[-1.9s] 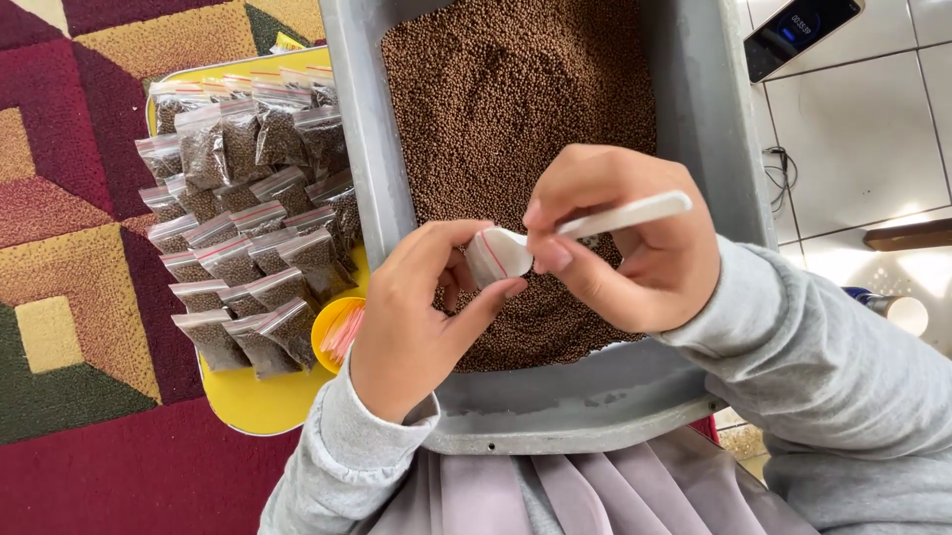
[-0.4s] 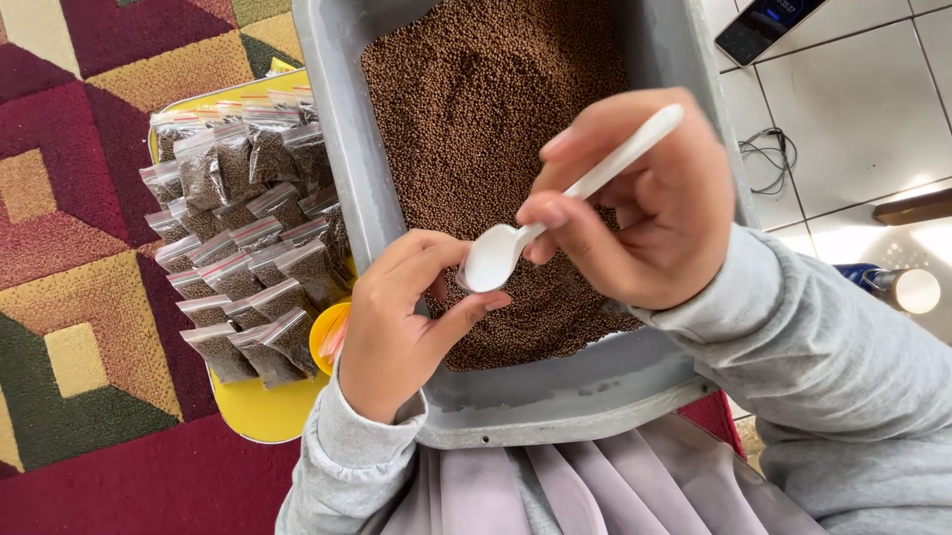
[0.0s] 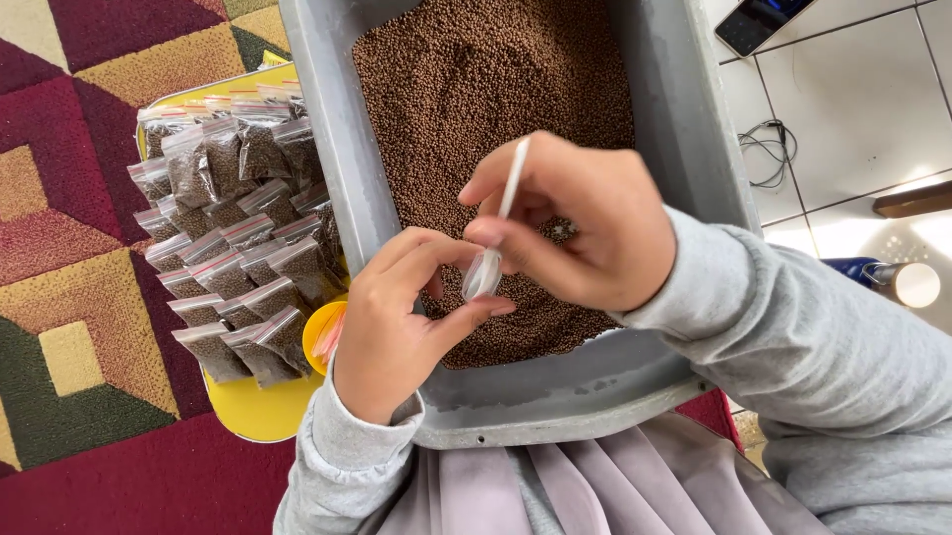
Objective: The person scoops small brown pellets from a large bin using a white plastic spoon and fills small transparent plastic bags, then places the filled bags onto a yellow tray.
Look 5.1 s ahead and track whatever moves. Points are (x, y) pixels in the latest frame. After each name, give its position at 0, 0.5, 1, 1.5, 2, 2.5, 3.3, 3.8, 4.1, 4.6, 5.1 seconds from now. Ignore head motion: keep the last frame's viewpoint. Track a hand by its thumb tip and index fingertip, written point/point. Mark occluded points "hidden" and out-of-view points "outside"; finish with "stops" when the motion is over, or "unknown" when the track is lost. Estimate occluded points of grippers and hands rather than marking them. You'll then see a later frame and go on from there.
white plastic spoon: (501, 217) (512, 178) (498, 239) (495, 181) (560, 180) (525, 158) (474, 245) (522, 230) (491, 248) (507, 170) (576, 188)
small clear zip bag: (480, 278) (485, 272) (488, 276) (497, 290) (496, 298) (499, 287) (499, 290) (534, 310) (518, 300) (511, 305) (509, 304)
left hand: (511, 311)/(480, 266) (501, 302)/(485, 248) (507, 304)/(488, 252) (518, 316)/(493, 273) (519, 321)/(488, 278) (518, 318)/(495, 264) (521, 322)/(498, 256) (548, 342)/(537, 282) (533, 329)/(520, 273) (531, 338)/(508, 284) (533, 331)/(494, 287)
right hand: (474, 229)/(479, 191) (506, 151)/(502, 165) (486, 218)/(488, 233) (485, 148)/(484, 175) (578, 145)/(547, 165) (531, 133)/(504, 133) (472, 244)/(479, 256) (508, 208)/(517, 226) (497, 252)/(505, 263) (499, 131)/(495, 153) (596, 145)/(558, 170)

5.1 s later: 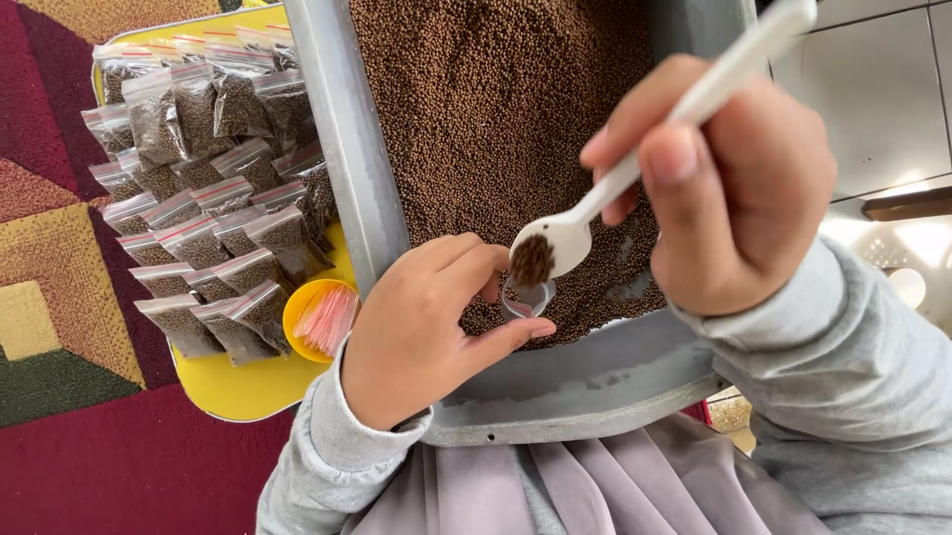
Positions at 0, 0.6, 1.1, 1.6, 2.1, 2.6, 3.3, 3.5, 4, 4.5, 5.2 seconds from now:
white plastic spoon: (625, 175) (534, 128) (493, 208) (538, 190) (503, 209) (608, 111) (684, 147) (571, 151) (539, 244) (531, 248) (540, 238)
small clear zip bag: (525, 296) (526, 295) (522, 292) (512, 286) (506, 271) (507, 269) (509, 263) (484, 245) (469, 226) (475, 237) (481, 257)
left hand: (550, 326)/(510, 277) (544, 326)/(525, 276) (541, 332)/(530, 267) (538, 325)/(526, 257) (523, 310)/(510, 237) (527, 303)/(514, 233) (528, 304)/(522, 233) (501, 272)/(502, 209) (502, 276)/(468, 177) (486, 258)/(488, 202) (491, 290)/(506, 215)
right hand: (661, 128)/(600, 153) (531, 97)/(527, 111) (494, 187)/(487, 204) (516, 169)/(531, 183) (499, 188)/(496, 207) (651, 14)/(613, 49) (786, 127)/(708, 113) (564, 164)/(546, 157) (509, 262)/(524, 262) (508, 276)/(490, 265) (525, 269)/(506, 262)

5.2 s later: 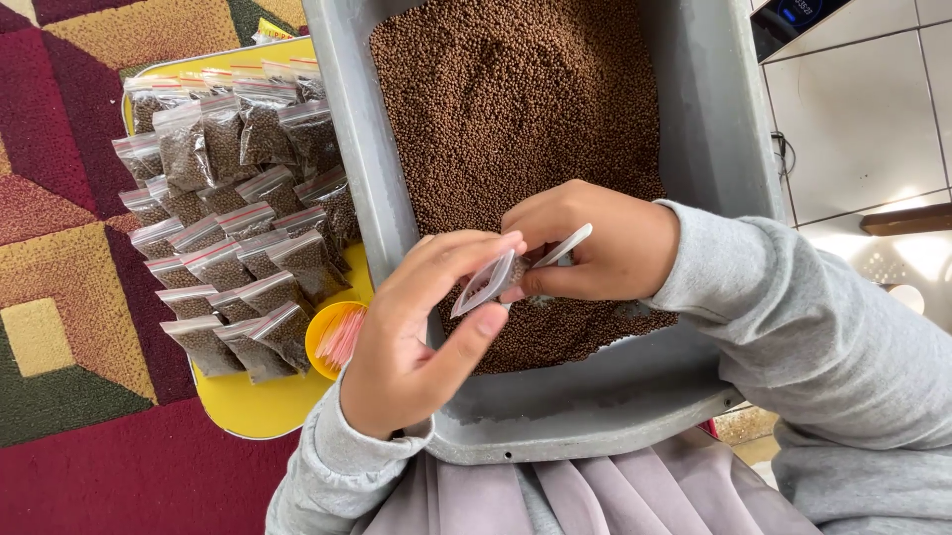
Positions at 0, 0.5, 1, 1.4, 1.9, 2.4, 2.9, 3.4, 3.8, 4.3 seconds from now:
white plastic spoon: (544, 262) (535, 134) (518, 172) (505, 215) (515, 229) (537, 175) (608, 144) (648, 182) (656, 235) (548, 193)
small clear zip bag: (489, 281) (507, 272) (540, 318) (544, 336) (542, 334) (539, 323) (532, 300) (529, 287) (516, 280) (505, 273)
left hand: (501, 313)/(515, 243) (529, 326)/(511, 233) (546, 364)/(547, 285) (551, 378)/(549, 307) (545, 368)/(545, 311) (547, 352)/(539, 307) (539, 329)/(531, 283) (542, 324)/(517, 266) (534, 310)/(522, 258) (517, 297)/(514, 252)
right hand: (530, 291)/(513, 285) (528, 153)/(514, 136) (511, 177)/(507, 171) (503, 219)/(494, 215) (498, 217)/(509, 228) (531, 123)/(532, 162) (678, 45)/(629, 98) (730, 120)/(660, 156) (763, 244)/(657, 225) (542, 165)/(540, 179)

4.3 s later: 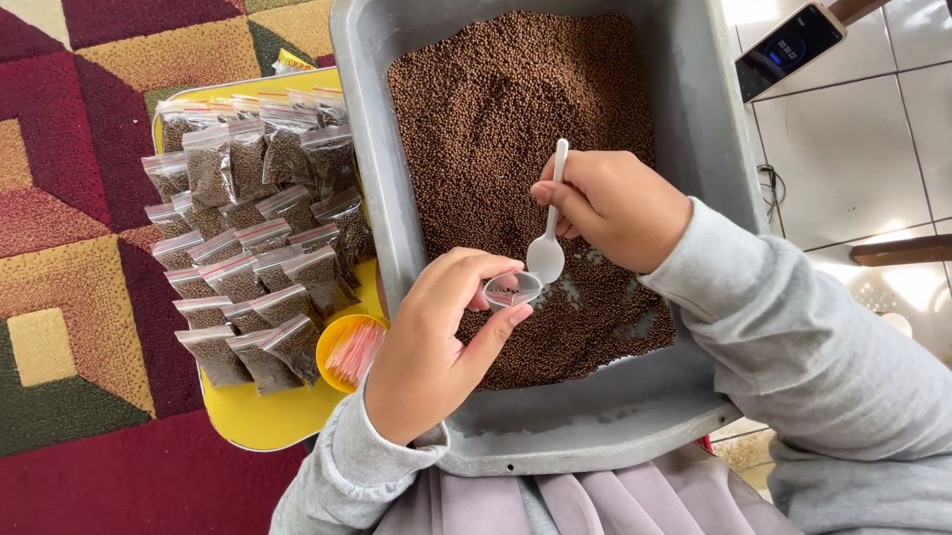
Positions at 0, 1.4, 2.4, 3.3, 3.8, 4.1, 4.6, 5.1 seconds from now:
white plastic spoon: (552, 217) (545, 196) (644, 240) (552, 298) (551, 304) (551, 307) (552, 302) (580, 268)
small clear zip bag: (512, 290) (534, 322) (529, 315) (501, 293) (508, 286) (504, 274) stops
left hand: (523, 312)/(521, 270) (549, 356)/(536, 304) (544, 342)/(523, 306) (487, 306)/(500, 256) (513, 311)/(497, 243) (514, 310)/(494, 234) (503, 306)/(503, 262) (496, 300)/(507, 257)
right hand: (546, 191)/(544, 205) (546, 146)/(544, 179) (718, 204)/(641, 219) (534, 365)/(557, 316) (527, 374)/(551, 320) (520, 326)/(529, 325) (515, 324)/(520, 318) (530, 298)/(533, 281)

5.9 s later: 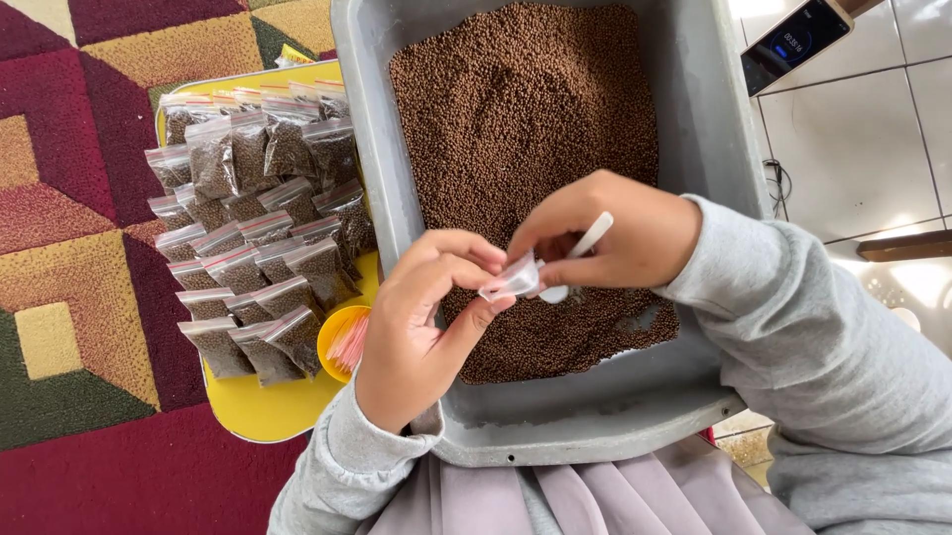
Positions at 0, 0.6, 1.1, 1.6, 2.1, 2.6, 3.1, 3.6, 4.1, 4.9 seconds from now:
white plastic spoon: (574, 256) (557, 188) (554, 163) (535, 198) (615, 168) (642, 260) (568, 200) (523, 229) (517, 221) (597, 163)
small clear zip bag: (512, 279) (496, 277) (508, 286) (517, 297) (518, 301) (521, 303) (518, 308) (519, 295) stops
left hand: (509, 303)/(495, 294) (503, 294)/(482, 263) (523, 314)/(512, 246) (531, 327)/(530, 275) (538, 333)/(520, 240) (539, 334)/(517, 240) (529, 338)/(535, 284) (532, 328)/(528, 269) (531, 327)/(526, 270) (534, 325)/(516, 255)
right hand: (550, 286)/(516, 263) (540, 181)/(547, 188) (539, 150)/(552, 149) (523, 154)/(534, 183) (692, 57)/(644, 107) (755, 286)/(705, 265) (555, 156)/(562, 184) (502, 201)/(521, 231) (499, 189)/(516, 217) (643, 66)/(613, 107)

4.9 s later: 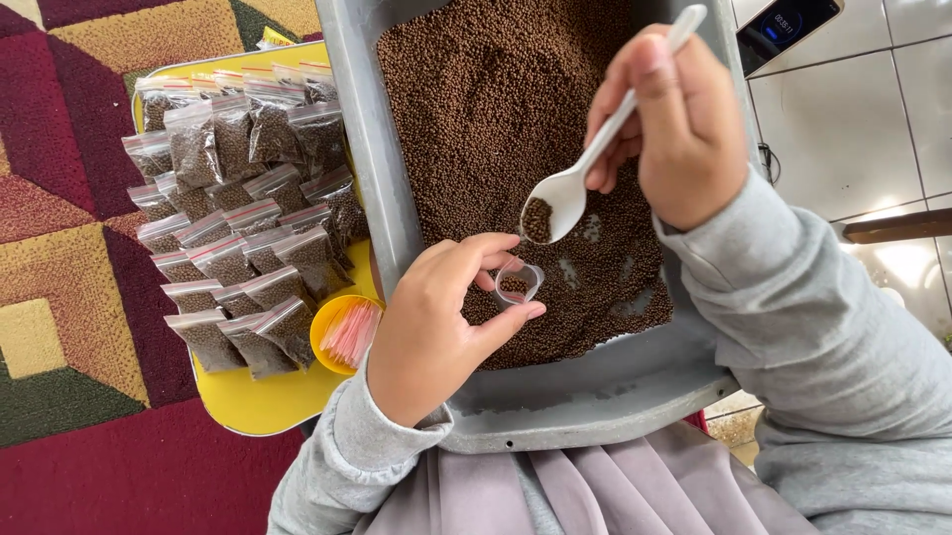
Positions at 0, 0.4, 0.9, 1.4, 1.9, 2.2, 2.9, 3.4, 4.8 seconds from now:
white plastic spoon: (599, 146) (643, 187) (569, 165) (519, 221) (524, 203) (517, 215) (648, 156) (662, 187) (539, 267)
small clear zip bag: (518, 284) (519, 283) (516, 277) (518, 276) (517, 277) (517, 277) (523, 282) (520, 277) (501, 252)
left hand: (534, 312)/(515, 241) (537, 317)/(519, 243) (534, 310)/(518, 244) (534, 308)/(522, 248) (535, 310)/(523, 250) (535, 309)/(523, 248) (540, 316)/(505, 200) (530, 305)/(510, 202) (514, 287)/(493, 227)
right hand: (649, 42)/(616, 86) (727, 146)/(657, 154) (573, 116)/(562, 140) (501, 192)/(512, 214) (512, 168)/(516, 189) (502, 186)/(507, 211) (759, 75)/(683, 85) (755, 170)/(682, 151) (517, 298)/(522, 287)

